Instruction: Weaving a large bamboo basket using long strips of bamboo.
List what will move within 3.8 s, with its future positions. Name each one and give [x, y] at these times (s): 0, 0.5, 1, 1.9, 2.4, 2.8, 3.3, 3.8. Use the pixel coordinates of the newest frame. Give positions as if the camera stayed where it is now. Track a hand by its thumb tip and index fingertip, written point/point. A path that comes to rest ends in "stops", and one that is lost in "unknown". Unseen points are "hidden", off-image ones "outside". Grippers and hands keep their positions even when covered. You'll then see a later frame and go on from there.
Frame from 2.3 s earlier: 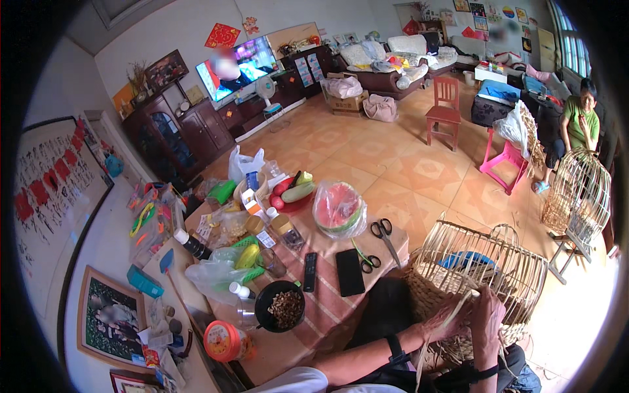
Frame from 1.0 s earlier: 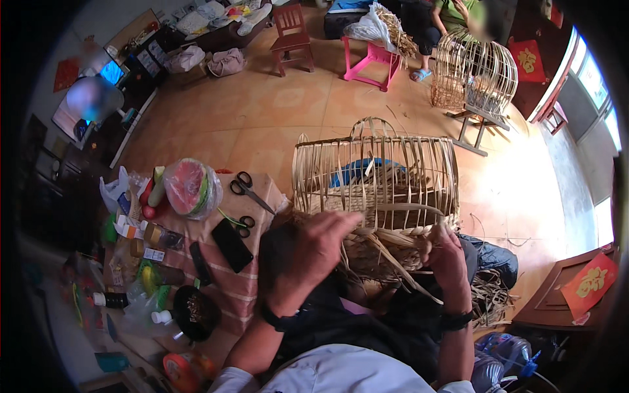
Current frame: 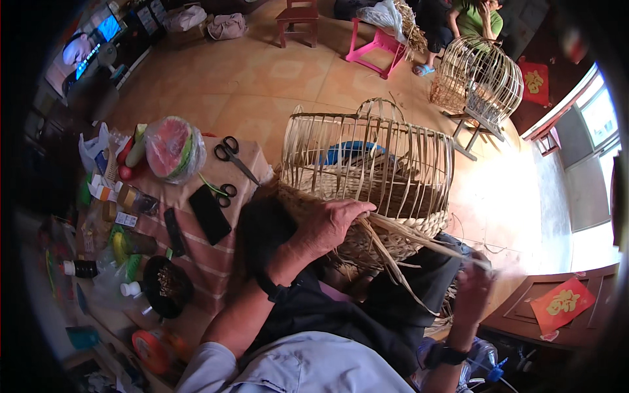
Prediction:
left hand: [355, 214]/[371, 203] [354, 214]/[368, 206] [371, 221]/[369, 210] [369, 230]/[374, 198] [363, 226]/[364, 217] [370, 234]/[370, 213] [372, 235]/[377, 203] [369, 233]/[375, 209]
right hand: [483, 269]/[474, 255] [398, 254]/[393, 264] [496, 232]/[481, 222] [386, 192]/[388, 188] [381, 198]/[376, 187] [384, 205]/[388, 186] [408, 184]/[414, 176] [387, 225]/[394, 216]

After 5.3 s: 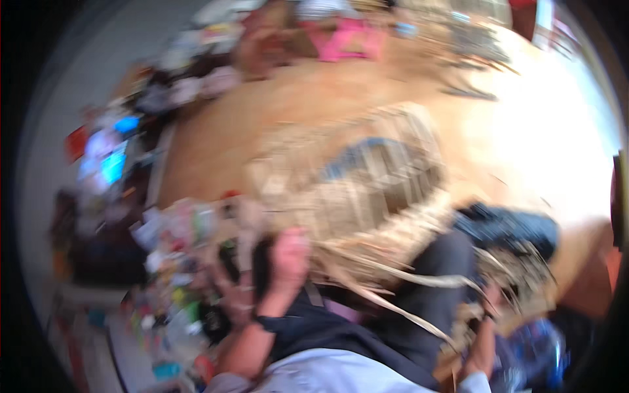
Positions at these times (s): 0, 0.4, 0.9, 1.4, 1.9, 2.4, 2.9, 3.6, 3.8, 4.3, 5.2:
large half-woven bamboo basket: [352, 192] [338, 198] [326, 201] [311, 208] [313, 210] [309, 212] [307, 211] [309, 213] [311, 213] stops
long pale weaving strip: hidden hidden hidden hidden [350, 240] [334, 235] [336, 237] [381, 254] [377, 266] [376, 260] hidden
left hand: [300, 242]/[303, 232] [302, 245]/[303, 236] [317, 240]/[318, 233] [331, 235]/[315, 217] [319, 234]/[319, 222] [316, 235]/[314, 227] [324, 235]/[315, 225] [319, 240]/[316, 236] [320, 236]/[322, 230] [320, 239]/[326, 234] [331, 247]/[330, 236]
right hand: [478, 290]/[484, 285] [429, 259]/[433, 248] [437, 233]/[439, 220] [427, 192]/[425, 175] [362, 247]/[360, 241] [327, 235]/[338, 236] [323, 249]/[336, 242] [357, 252]/[351, 245] [354, 262]/[350, 254] [347, 286]/[354, 285] [375, 269]/[352, 262]

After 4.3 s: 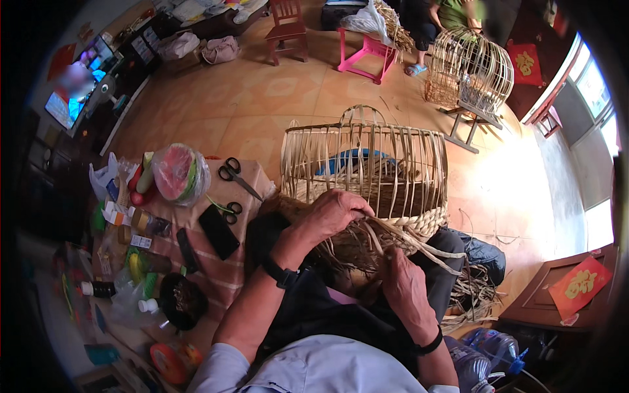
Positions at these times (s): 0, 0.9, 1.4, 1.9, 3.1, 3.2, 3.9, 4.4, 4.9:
left hand: [363, 216]/[371, 212] [374, 224]/[373, 214] [379, 222]/[378, 203] [378, 221]/[378, 200] [375, 222]/[378, 215] [376, 222]/[379, 216] [350, 208]/[364, 197] [365, 217]/[381, 207] [371, 221]/[383, 211]
right hand: [384, 261]/[390, 261] [457, 228]/[432, 226] [402, 187]/[402, 193] [384, 194]/[383, 191] [415, 213]/[422, 216] [416, 214]/[423, 217] [407, 220]/[402, 230] [480, 248]/[470, 242] [445, 226]/[431, 237]

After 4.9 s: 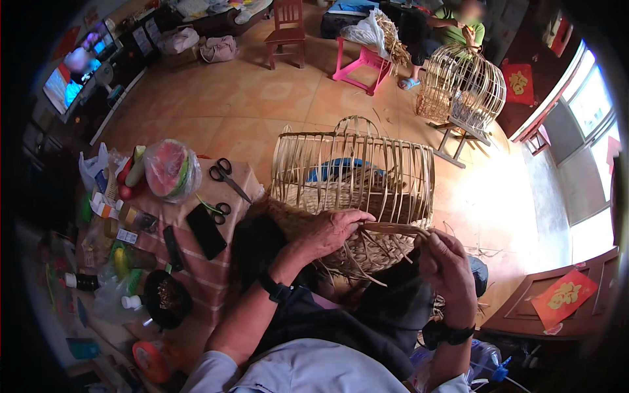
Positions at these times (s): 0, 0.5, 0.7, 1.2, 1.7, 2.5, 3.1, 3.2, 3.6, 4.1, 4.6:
large half-woven bamboo basket: [352, 199] [351, 195] [352, 197] [354, 197] [355, 200] [354, 200] [355, 201] [358, 202] [355, 200] [359, 199] [371, 193]
left hand: [358, 229]/[371, 219] [373, 230]/[371, 221] [371, 229]/[368, 220] [377, 247]/[372, 210] [375, 246]/[373, 226] [373, 247]/[376, 224] [354, 251]/[360, 229] [339, 247]/[346, 223] [319, 233]/[331, 208] [325, 218]/[334, 208] [309, 208]/[305, 204]
right hand: [431, 236]/[417, 245] [510, 252]/[507, 233] [410, 244]/[407, 233] [393, 184]/[389, 180] [380, 217]/[383, 216] [390, 241]/[394, 239] [407, 221]/[404, 228] [395, 220]/[391, 224] [404, 216]/[397, 222] [471, 272]/[462, 275] [427, 307]/[425, 309]

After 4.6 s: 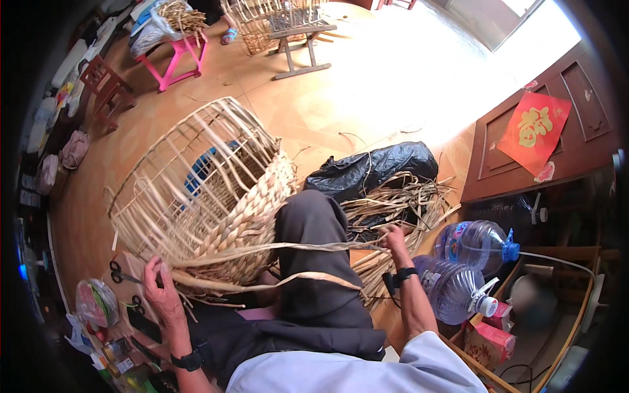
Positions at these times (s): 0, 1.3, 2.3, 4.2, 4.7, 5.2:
large half-woven bamboo basket: [204, 196] [202, 202] [206, 196] [172, 230] [178, 231] [178, 229]
long pale weaving strip: hidden hidden [376, 205] [215, 253] [215, 247] [225, 245]
left hand: [161, 264]/[160, 260] [151, 284]/[147, 279] [161, 273]/[159, 269] [187, 256]/[180, 252] [186, 258]/[183, 254] [188, 258]/[188, 248]
right hand: [381, 227]/[381, 229] [347, 201]/[344, 199] [374, 212]/[376, 208] [231, 267]/[242, 266] [233, 229]/[235, 228] [225, 282]/[225, 282]

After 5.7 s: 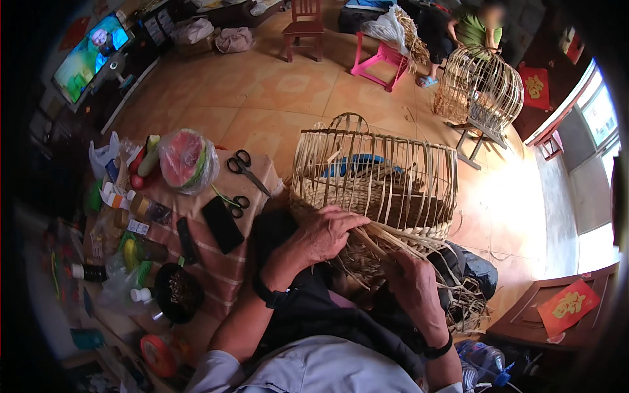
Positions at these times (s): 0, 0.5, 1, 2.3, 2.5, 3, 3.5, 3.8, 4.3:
left hand: [353, 234]/[368, 220] [363, 225]/[359, 216] [355, 224]/[361, 211] [371, 238]/[371, 212] [374, 240]/[374, 212] [329, 204]/[339, 192] [370, 228]/[381, 209] [362, 230]/[382, 212] [371, 224]/[379, 210]
right hand: [387, 267]/[389, 260] [502, 243]/[503, 256] [388, 197]/[387, 192] [392, 220]/[403, 212] [401, 204]/[412, 198] [381, 230]/[395, 216] [398, 218]/[399, 219] [392, 214]/[397, 211] [393, 238]/[399, 237]

